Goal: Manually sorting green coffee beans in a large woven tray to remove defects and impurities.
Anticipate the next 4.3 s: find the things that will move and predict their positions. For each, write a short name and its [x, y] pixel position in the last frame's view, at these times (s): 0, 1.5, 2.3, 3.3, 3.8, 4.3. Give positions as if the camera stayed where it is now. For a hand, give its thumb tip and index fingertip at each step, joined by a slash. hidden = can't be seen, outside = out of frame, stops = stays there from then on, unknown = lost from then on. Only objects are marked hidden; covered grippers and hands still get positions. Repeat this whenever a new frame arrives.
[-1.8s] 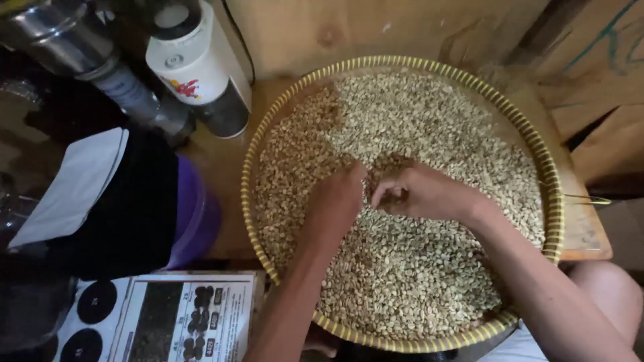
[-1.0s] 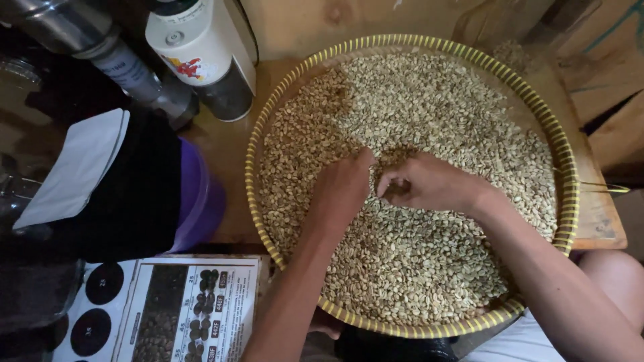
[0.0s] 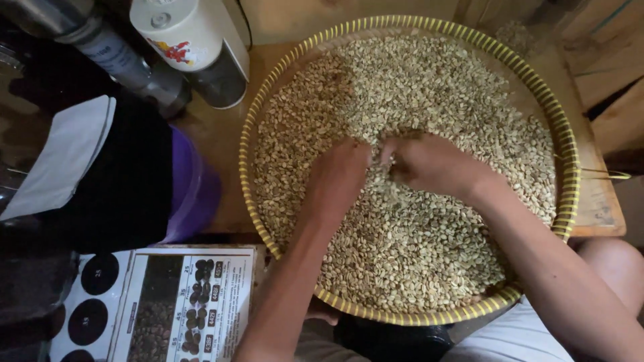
left hand: [362, 159]/[362, 154] [367, 162]/[365, 156] [369, 157]/[364, 150] [360, 152]/[358, 152] [367, 169]/[366, 169] [366, 166]/[367, 168]
right hand: [397, 175]/[383, 160] [409, 162]/[407, 144] [414, 194]/[414, 178] [395, 182]/[391, 177] [424, 190]/[413, 176] [420, 199]/[409, 188]

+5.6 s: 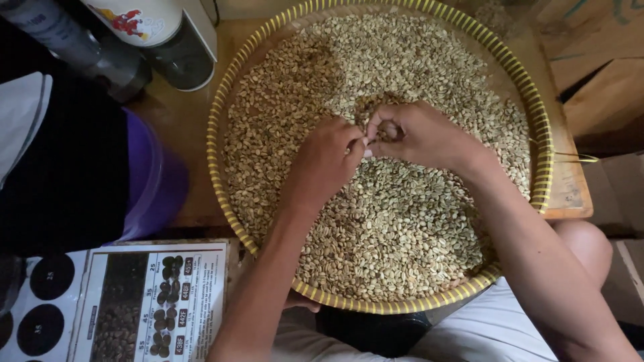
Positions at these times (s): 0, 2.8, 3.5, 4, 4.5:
pile of green coffee beans: [376, 161] [376, 161] [389, 166] [385, 158] [390, 158]
left hand: [360, 139]/[355, 150] [361, 146]/[359, 142] [367, 118]/[340, 109] [354, 157]/[347, 106] [337, 138]/[354, 103]

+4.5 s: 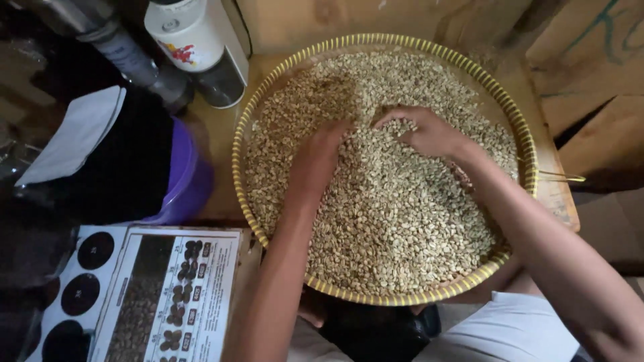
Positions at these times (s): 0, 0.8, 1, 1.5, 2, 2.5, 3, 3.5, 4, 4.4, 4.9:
pile of green coffee beans: [380, 171] [386, 181] [387, 180] [391, 182] [385, 179] [377, 172] [367, 167] [372, 170] [368, 167] stops
left hand: [336, 151]/[352, 123] [388, 186]/[365, 133] [367, 241]/[357, 157] [379, 290]/[357, 189] [347, 187]/[365, 126] [339, 155]/[359, 130] [348, 144]/[346, 134] [344, 157]/[338, 139] [340, 148]/[341, 142] [364, 182]/[347, 142] [343, 147]/[343, 138]
right hand: [400, 140]/[374, 128] [427, 234]/[418, 158] [462, 266]/[436, 168] [441, 277]/[430, 181] [417, 190]/[381, 126] [406, 157]/[368, 137] [359, 170]/[354, 141] [362, 141]/[349, 126] [359, 137]/[363, 131] [361, 142]/[369, 138] [365, 151]/[361, 141]

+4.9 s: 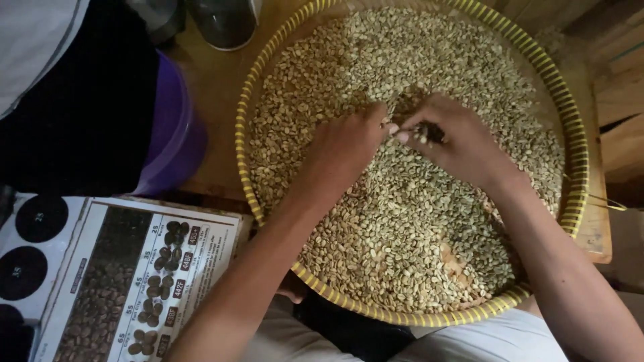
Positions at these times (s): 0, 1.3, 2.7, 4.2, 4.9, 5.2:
left hand: [381, 130]/[380, 118] [386, 148]/[384, 140] [381, 145]/[389, 149] [386, 147]/[398, 132] [390, 149]/[396, 134] [379, 144]/[382, 141]
right hand: [409, 141]/[406, 127] [411, 155]/[405, 149] [428, 161]/[410, 156] [430, 177]/[421, 172] [432, 130]/[420, 123] [426, 167]/[420, 156]

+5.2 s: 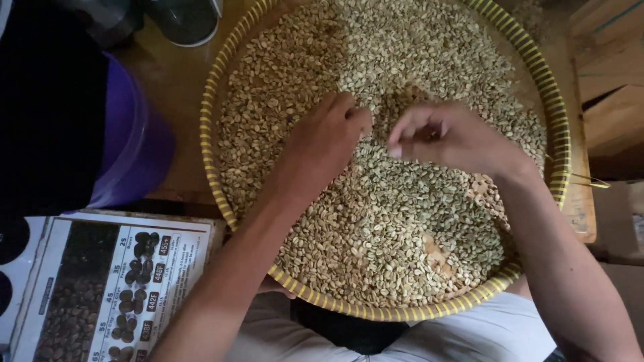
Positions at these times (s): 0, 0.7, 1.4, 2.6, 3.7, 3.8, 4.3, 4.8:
left hand: [352, 133]/[353, 131] [359, 132]/[353, 133] [364, 137]/[359, 138] [350, 128]/[346, 115] [341, 119]/[341, 113] [343, 119]/[342, 112] [346, 126]/[346, 116] [327, 130]/[351, 125]
right hand: [399, 155]/[393, 144] [391, 215]/[373, 198] [397, 155]/[412, 180] [392, 144]/[386, 124] [377, 156]/[364, 140] [389, 137]/[378, 115] [396, 139]/[390, 123] [401, 138]/[392, 131]

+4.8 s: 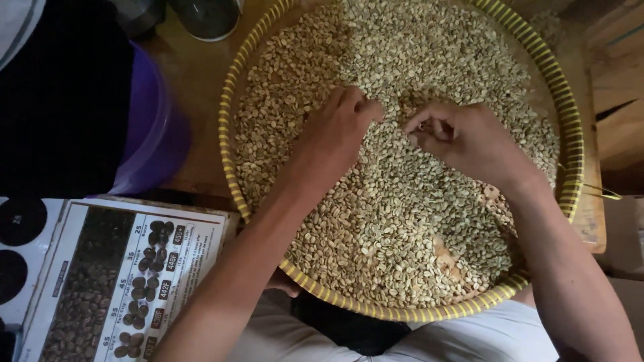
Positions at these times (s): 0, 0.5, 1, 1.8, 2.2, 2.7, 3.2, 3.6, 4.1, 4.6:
left hand: [345, 130]/[369, 126] [358, 126]/[370, 123] [353, 130]/[369, 127] [359, 120]/[372, 119] [362, 120]/[376, 117] [359, 121]/[371, 122] [374, 146]/[375, 128] [358, 129]/[373, 126] [355, 127]/[372, 126] [384, 139]/[373, 121]
right hand: [419, 141]/[410, 133] [413, 167]/[398, 165] [416, 163]/[401, 160] [403, 163]/[391, 156] [402, 171]/[386, 163] [402, 188]/[384, 175] [423, 134]/[425, 158] [424, 137]/[419, 158] [418, 140]/[421, 139] [404, 167]/[412, 156]

